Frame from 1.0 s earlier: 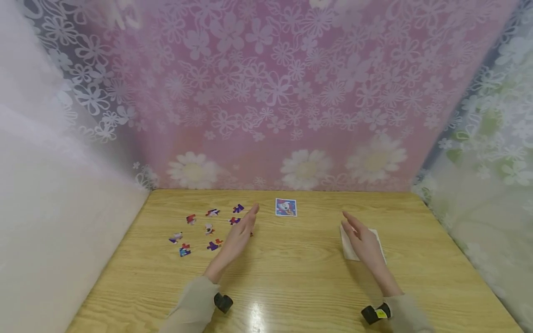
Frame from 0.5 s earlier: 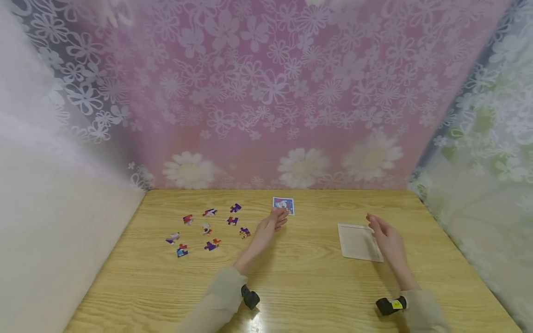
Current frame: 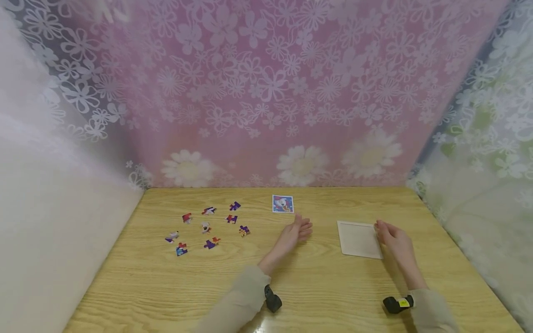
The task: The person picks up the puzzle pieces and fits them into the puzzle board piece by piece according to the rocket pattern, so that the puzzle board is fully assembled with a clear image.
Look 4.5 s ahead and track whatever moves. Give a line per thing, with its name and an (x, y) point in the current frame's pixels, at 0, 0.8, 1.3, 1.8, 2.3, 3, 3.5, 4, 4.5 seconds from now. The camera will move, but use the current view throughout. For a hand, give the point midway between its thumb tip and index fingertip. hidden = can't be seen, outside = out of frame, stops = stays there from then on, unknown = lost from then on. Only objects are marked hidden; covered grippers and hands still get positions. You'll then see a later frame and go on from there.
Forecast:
square wooden puzzle board: (359, 240) (358, 240) (354, 239) (348, 239) (342, 240) (334, 240) (328, 240) (321, 239) (313, 239)
left hand: (310, 217) (333, 223) (334, 224) (329, 224) (321, 224) (314, 224) (308, 224) (301, 224) (293, 224)
right hand: (383, 222) (382, 227) (378, 226) (373, 227) (369, 227) (362, 227) (356, 228) (349, 226) (341, 226)

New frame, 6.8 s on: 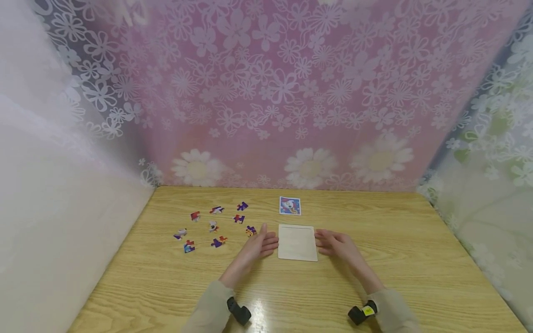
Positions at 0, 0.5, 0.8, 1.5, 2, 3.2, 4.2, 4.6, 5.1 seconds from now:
left hand: (276, 229) (273, 230) (272, 230) (265, 226) (254, 217) (199, 198) (203, 215) (202, 215) (206, 204)
right hand: (325, 230) (321, 230) (320, 230) (323, 232) (317, 240) (312, 250) unknown

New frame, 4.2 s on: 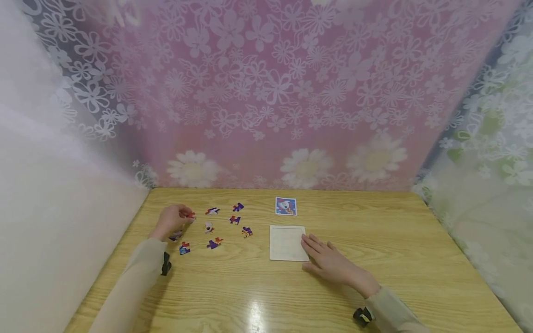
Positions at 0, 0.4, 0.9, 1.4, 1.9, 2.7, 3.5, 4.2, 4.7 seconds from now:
red corner puzzle piece: (191, 216) (190, 216) (195, 210) (218, 207) (239, 211) (271, 225) (278, 232) stops
left hand: (198, 216) (197, 217) (202, 205) (224, 202) (245, 207) (278, 219) (287, 231) (284, 227) (281, 226)

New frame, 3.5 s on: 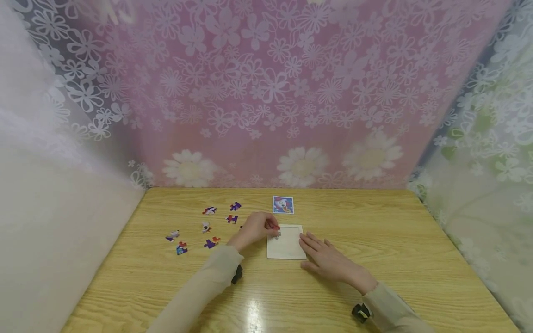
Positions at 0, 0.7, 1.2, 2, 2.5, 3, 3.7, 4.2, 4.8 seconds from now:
white, red and purple puzzle piece: (210, 211) (210, 211) (210, 211) (210, 211) (210, 210) (209, 209) (211, 207) (223, 205) (250, 206)
left hand: (284, 230) (281, 226) (278, 225) (259, 209) (226, 201) (216, 208) (216, 204) (228, 199) (257, 202)

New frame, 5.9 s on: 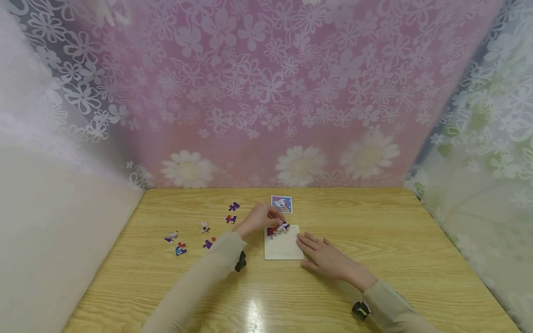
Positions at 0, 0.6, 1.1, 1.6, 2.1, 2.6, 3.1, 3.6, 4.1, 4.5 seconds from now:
purple corner puzzle piece: (234, 205) (234, 205) (234, 205) (234, 205) (234, 205) (234, 205) (235, 205) (237, 206) (246, 205) (265, 207)
left hand: (289, 221) (289, 226) (288, 229) (286, 227) (273, 206) (250, 194) (241, 204) (244, 207) (252, 202) (271, 203)

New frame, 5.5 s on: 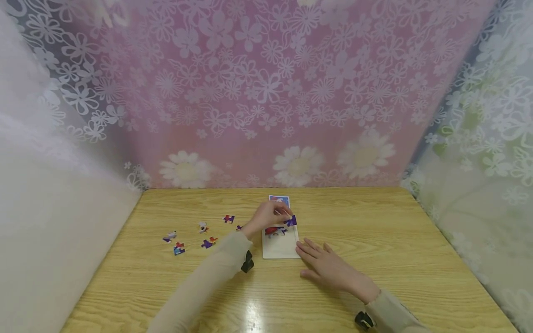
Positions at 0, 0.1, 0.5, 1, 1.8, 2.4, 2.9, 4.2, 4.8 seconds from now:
left hand: (296, 216) (296, 217) (298, 221) (297, 225) (295, 225) (293, 224) (295, 229) (270, 211) (221, 211)

